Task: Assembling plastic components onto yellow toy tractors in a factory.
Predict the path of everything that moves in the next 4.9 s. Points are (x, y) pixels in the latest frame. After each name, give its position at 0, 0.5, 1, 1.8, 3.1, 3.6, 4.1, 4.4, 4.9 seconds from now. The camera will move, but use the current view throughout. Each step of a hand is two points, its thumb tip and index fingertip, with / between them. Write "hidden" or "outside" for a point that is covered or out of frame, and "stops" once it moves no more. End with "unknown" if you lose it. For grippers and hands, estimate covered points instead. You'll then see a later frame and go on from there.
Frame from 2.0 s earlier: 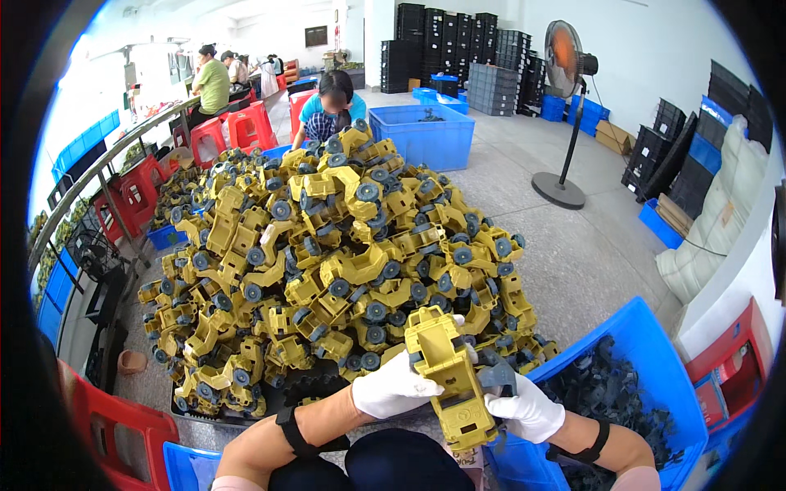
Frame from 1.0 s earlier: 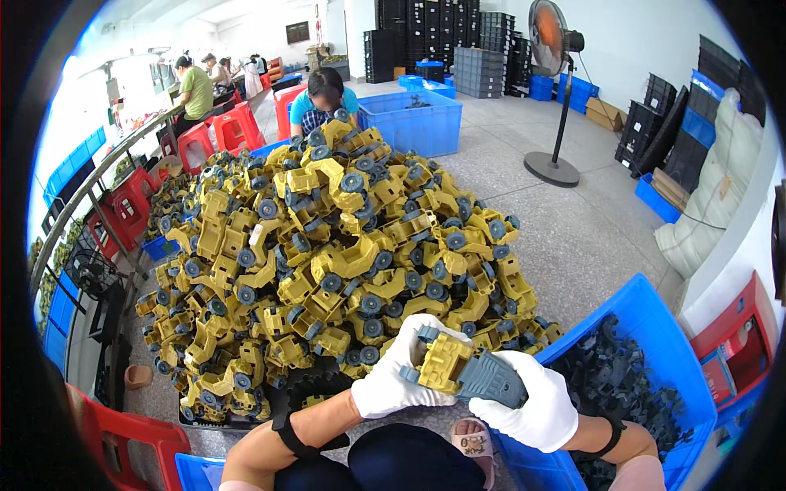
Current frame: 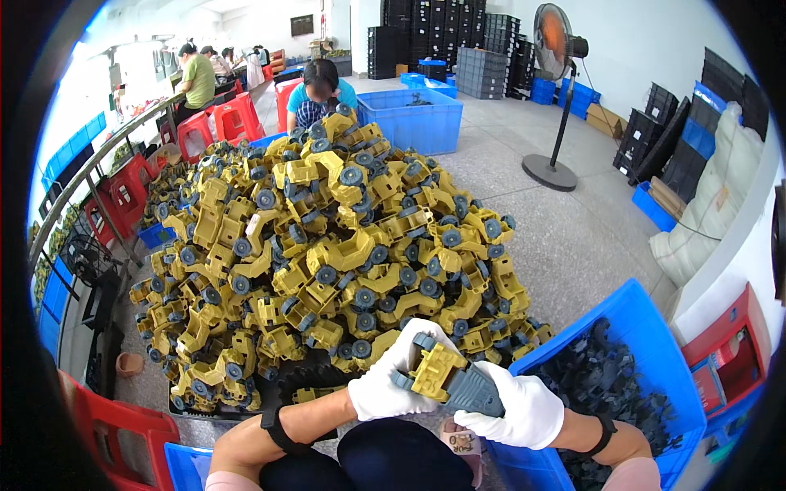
yellow toy tractor body: (436, 371) (423, 341) (393, 317) outside hidden hidden hidden hidden hidden
gray plastic tractor cover: (473, 390) (460, 357) (410, 306) hidden hidden hidden hidden hidden hidden
yellow toy tractor body: hidden hidden hidden (377, 350) (377, 350) (389, 367) (409, 347) (457, 355) (447, 360)
gray plastic tractor cover: hidden hidden hidden hidden (597, 381) (477, 444) (496, 397) (500, 351) (500, 377)
left hand: (443, 409)/(444, 343) (451, 396)/(461, 348) (409, 352)/(423, 316) outside/(210, 483) (355, 351)/(361, 338) (399, 362)/(400, 332) (405, 344)/(409, 313) (472, 375)/(470, 327) (457, 386)/(465, 338)
right hand: (456, 423)/(475, 364) (446, 386)/(466, 325) (417, 313)/(419, 281) (562, 349)/(557, 344) (598, 382)/(592, 366) (526, 435)/(487, 432) (500, 424)/(491, 370) (496, 386)/(505, 322) (493, 401)/(499, 347)

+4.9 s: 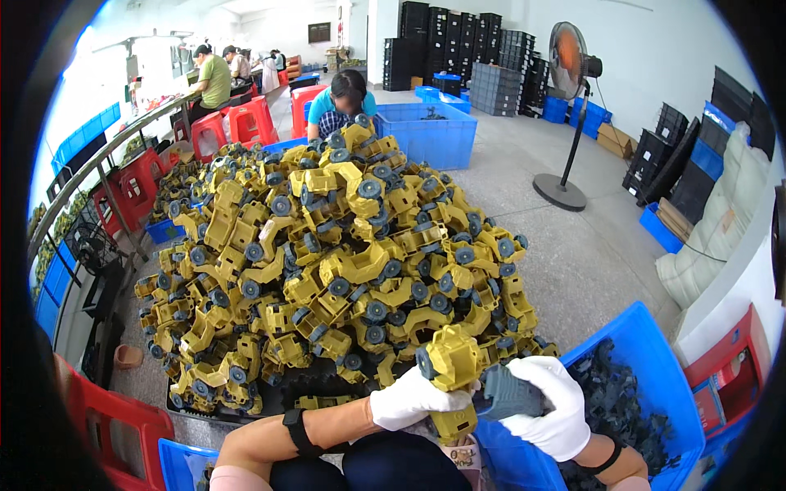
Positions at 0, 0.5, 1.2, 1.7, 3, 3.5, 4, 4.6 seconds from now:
yellow toy tractor body: (453, 374) (457, 372) (457, 372) (461, 386) (164, 420) (214, 479) hidden hidden
gray plastic tractor cover: (510, 393) (499, 391) (493, 397) (490, 410) (174, 419) hidden hidden hidden
left hand: (466, 401)/(475, 354) (474, 393)/(456, 341) (477, 392)/(450, 343) (480, 408)/(464, 358) (168, 433)/(166, 409) (232, 478)/(217, 466) (256, 386)/(260, 362) (381, 384)/(388, 376)
right hand: (501, 416)/(510, 364) (482, 416)/(510, 359) (475, 422)/(504, 368) (474, 434)/(498, 383) (601, 336)/(594, 321) (589, 365)/(588, 356) (595, 379)/(596, 364) (600, 376)/(614, 369)

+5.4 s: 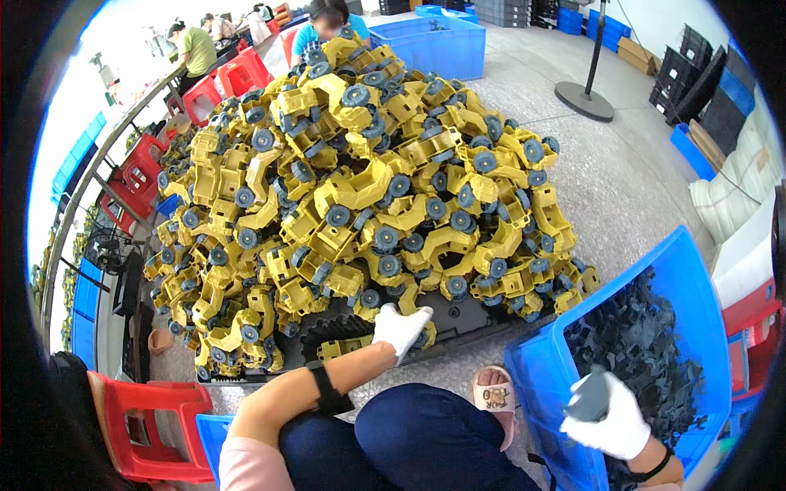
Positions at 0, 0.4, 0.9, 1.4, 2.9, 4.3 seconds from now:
yellow toy tractor body: (414, 317) (414, 320) (413, 328) (431, 310) (438, 320) (284, 275)
gray plastic tractor cover: (589, 398) (551, 427) (530, 375) (491, 340) (474, 346) (311, 275)
left hand: (427, 313)/(402, 314) (411, 312)/(408, 312) (420, 338)/(434, 316) (447, 346)/(455, 305) (439, 340)/(445, 301) (290, 329)/(301, 279)
right hand: (567, 426)/(583, 391) (527, 453)/(546, 416) (518, 406)/(527, 371) (470, 380)/(489, 330) (452, 388)/(472, 344) (431, 322)/(414, 249)

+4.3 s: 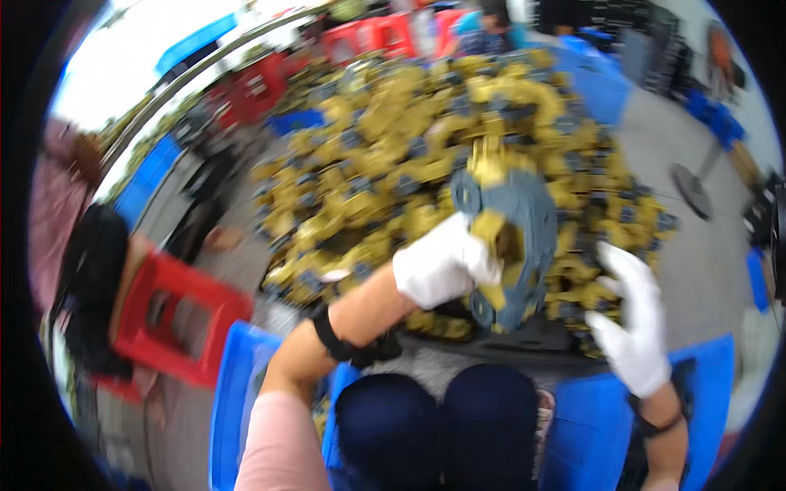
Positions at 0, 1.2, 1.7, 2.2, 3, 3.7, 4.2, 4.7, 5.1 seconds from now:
yellow toy tractor body: (669, 215) (669, 215) (669, 215) (669, 215) (661, 215) (663, 310) (629, 323) (612, 311) (609, 332)
gray plastic tractor cover: hidden hidden hidden (696, 399) (668, 416) (676, 360) (672, 340) (659, 362) (644, 381)
right hand: (590, 321)/(608, 257) (699, 417)/(699, 411) (658, 416)/(661, 423) (691, 403)/(697, 387) (665, 410)/(669, 397) (679, 337)/(665, 335) (641, 349)/(665, 309) (632, 383)/(684, 330) (607, 397)/(671, 351)

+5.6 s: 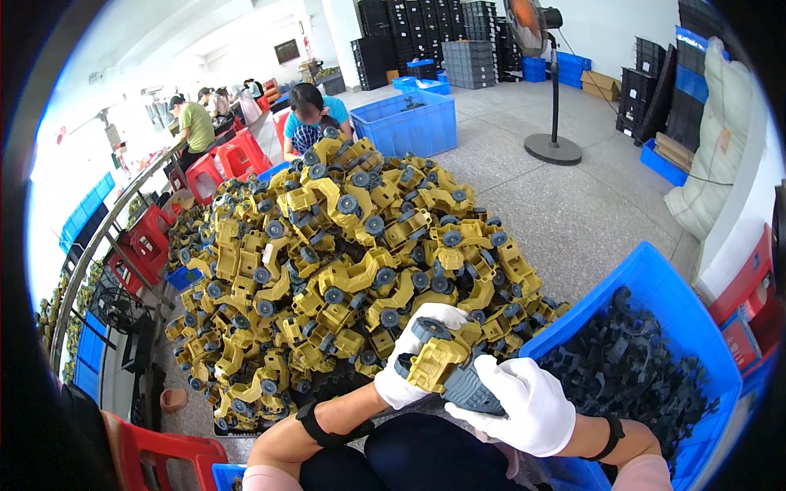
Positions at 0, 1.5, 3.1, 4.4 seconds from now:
yellow toy tractor body: (436, 363) (432, 329) hidden hidden
gray plastic tractor cover: (473, 387) (455, 312) hidden hidden
left hand: (460, 363)/(457, 325) (455, 368)/(468, 323) (257, 394)/(249, 371) (452, 259)/(428, 238)
right hand: (458, 414)/(477, 362) (462, 307)/(459, 270) (656, 325)/(653, 319) (604, 330)/(599, 312)

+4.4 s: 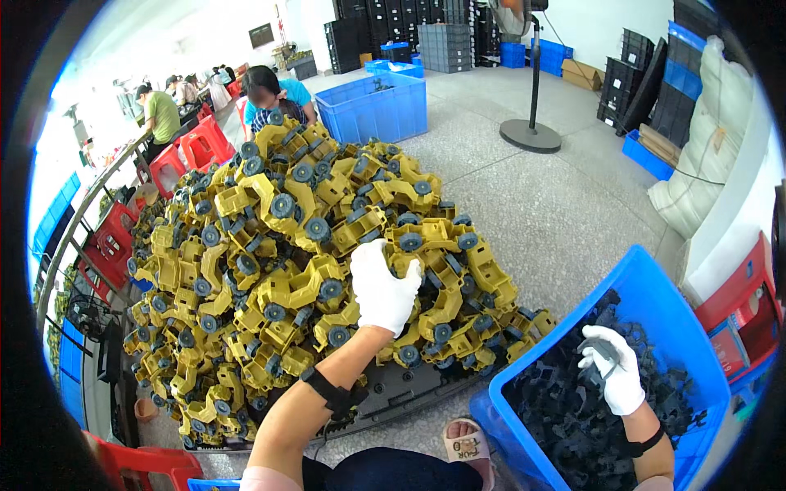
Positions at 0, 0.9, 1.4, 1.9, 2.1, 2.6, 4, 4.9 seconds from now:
yellow toy tractor body: (430, 239) (459, 312) (429, 351) (415, 350) (414, 353) (459, 416) (455, 360) (461, 377)
gray plastic tractor cover: (599, 351) (584, 349) (532, 366) (525, 376) (526, 381) (564, 363) (500, 399) (494, 415)
left hand: (413, 265)/(384, 241) (439, 307)/(450, 286) (463, 402)/(453, 330) (459, 407)/(444, 327) (457, 412)/(449, 329) (449, 377)/(486, 372) (469, 395)/(475, 356) (480, 398)/(456, 346)
right hand: (593, 353)/(588, 332) (565, 353)/(559, 341) (508, 371)/(513, 343) (503, 363)/(499, 357) (500, 374)/(494, 346) (531, 388)/(510, 363) (475, 428)/(512, 353) (463, 443)/(504, 371)

